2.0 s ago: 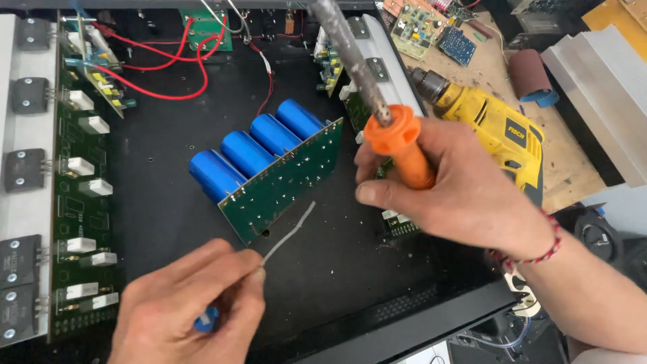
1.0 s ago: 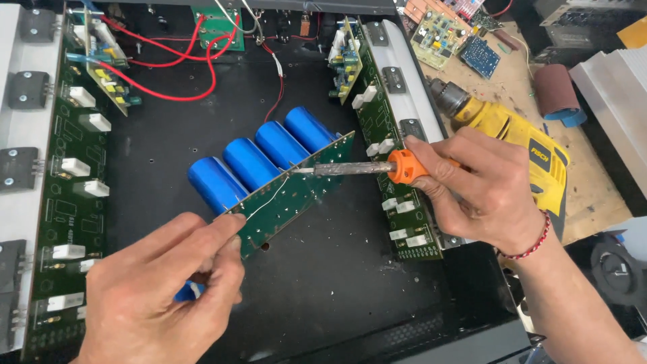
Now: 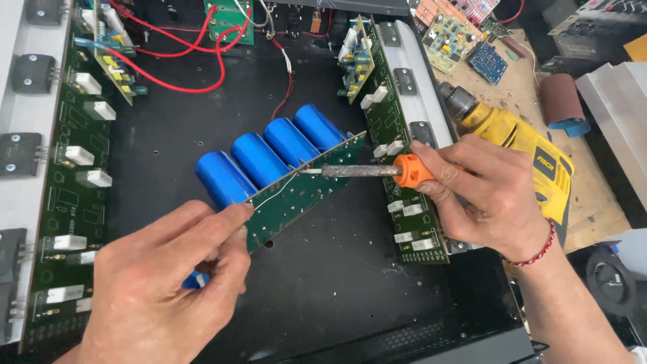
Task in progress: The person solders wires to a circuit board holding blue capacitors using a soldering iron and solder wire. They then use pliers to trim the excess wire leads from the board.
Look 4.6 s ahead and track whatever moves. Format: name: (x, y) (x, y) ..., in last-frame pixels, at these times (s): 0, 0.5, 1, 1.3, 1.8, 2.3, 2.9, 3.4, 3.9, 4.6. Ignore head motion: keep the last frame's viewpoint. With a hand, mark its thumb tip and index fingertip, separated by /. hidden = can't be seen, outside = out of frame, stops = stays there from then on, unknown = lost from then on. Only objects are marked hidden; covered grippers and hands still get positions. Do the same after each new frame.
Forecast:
left hand: (230, 233)/(250, 212) (232, 233)/(251, 214) (237, 230)/(256, 211) (243, 228)/(260, 212) (245, 228)/(262, 212) (249, 229)/(265, 214) (247, 226)/(267, 210) (252, 221)/(264, 215) (250, 220)/(263, 213) (252, 227)/(269, 212)

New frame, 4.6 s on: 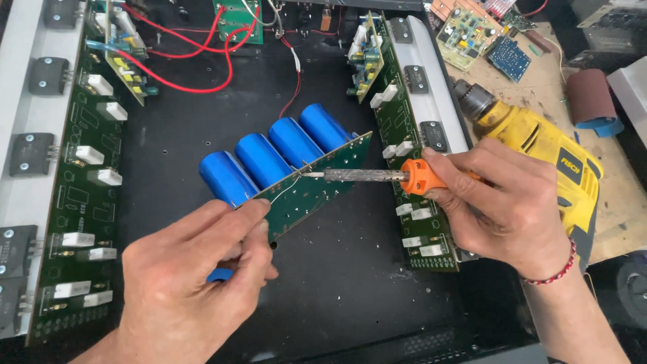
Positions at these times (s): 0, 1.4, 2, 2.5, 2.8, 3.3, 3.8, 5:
left hand: (250, 230)/(267, 215) (264, 223)/(274, 212) (267, 219)/(279, 212) (271, 214)/(277, 217) (274, 213)/(277, 215) (269, 210)/(279, 217) stops

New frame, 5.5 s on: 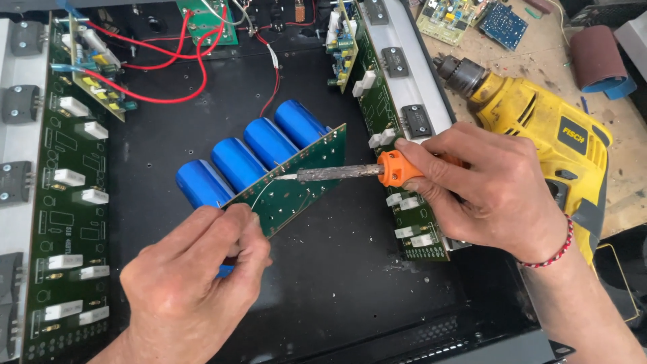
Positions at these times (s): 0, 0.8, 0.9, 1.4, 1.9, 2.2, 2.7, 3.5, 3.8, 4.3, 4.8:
orange-handled soldering iron: (389, 169) (389, 170) (389, 169) (390, 170) (389, 169) (389, 169) (402, 160) (402, 154) (400, 155) (408, 113) (298, 178)
silver solder wire: (262, 190) (262, 190) (261, 189) (261, 190) hidden hidden hidden hidden (138, 323) (259, 246) (291, 252)
blue solder spool: (224, 270) (224, 270) (224, 270) (224, 270) (224, 270) (224, 270) (224, 270) (224, 270) (224, 270) outside (252, 362)
left hand: (229, 214)/(248, 227) (232, 211)/(246, 229) (230, 211)/(247, 232) (236, 213)/(249, 227) (253, 236)/(251, 224) (232, 257)/(204, 208) (221, 238)/(219, 199) (179, 332)/(163, 226) (125, 328)/(152, 265) (253, 286)/(249, 316) (306, 271)/(326, 283)
right hand: (407, 173)/(398, 149) (409, 171)/(399, 150) (410, 170)/(398, 149) (409, 171)/(400, 149) (410, 171)/(399, 149) (408, 171)/(399, 148) (422, 168)/(419, 138) (420, 164)/(417, 132) (417, 165)/(413, 135) (381, 180)/(369, 158) (292, 238)/(312, 255)

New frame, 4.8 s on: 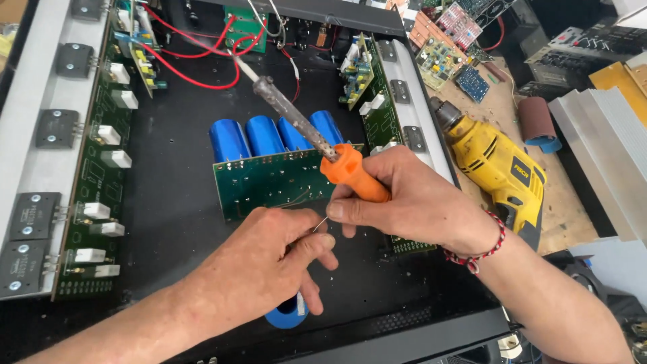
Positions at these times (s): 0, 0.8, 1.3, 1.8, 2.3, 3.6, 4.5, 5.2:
orange-handled soldering iron: (339, 161) (400, 159) stops
silver solder wire: (320, 223) (279, 171) (277, 167) (278, 166) (282, 166) (289, 164) stops
blue solder spool: (286, 308) (231, 220) hidden hidden hidden hidden hidden hidden
left hand: (332, 240)/(344, 255) (246, 189)/(253, 199) (242, 183)/(246, 204) (244, 183)/(248, 204) (248, 182)/(255, 205) (261, 177)/(264, 199) (264, 174)/(267, 197) (267, 173)/(272, 192)
right hand: (326, 209)/(341, 226) (417, 169)/(412, 143) (415, 170)/(411, 145) stops

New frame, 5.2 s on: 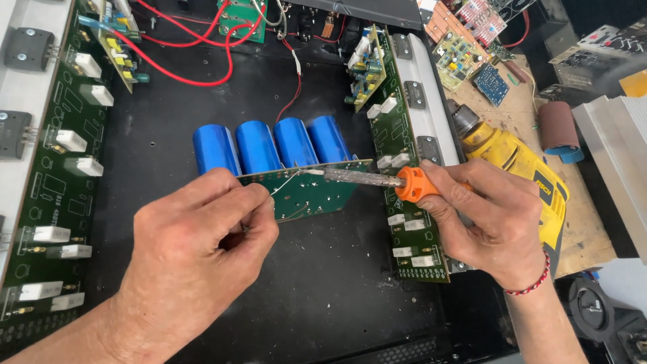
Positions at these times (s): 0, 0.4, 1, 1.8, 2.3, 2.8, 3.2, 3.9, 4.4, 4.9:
left hand: (254, 194)/(259, 220) (254, 194)/(259, 219) (255, 193)/(260, 220) (258, 195)/(260, 225) (253, 194)/(260, 223) (258, 194)/(262, 221) (261, 193)/(266, 223) (260, 189)/(262, 224) (264, 183)/(262, 228) (270, 184)/(265, 226)

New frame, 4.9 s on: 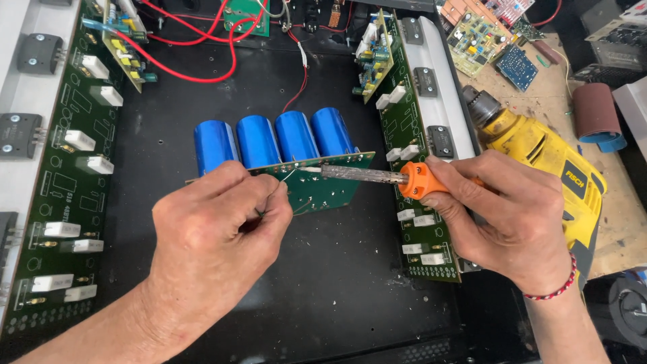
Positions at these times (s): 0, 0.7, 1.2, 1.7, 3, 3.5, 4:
silver solder wire: (289, 175) (289, 175) (296, 183) (296, 244) (279, 189) stops
blue solder spool: hidden hidden hidden (188, 231) (230, 259) stops
left hand: (266, 179)/(261, 221) (267, 177)/(262, 221) (288, 198)/(293, 195) (270, 268)/(282, 248) (248, 240)/(264, 226) (250, 235)/(267, 225) (252, 230)/(268, 222)

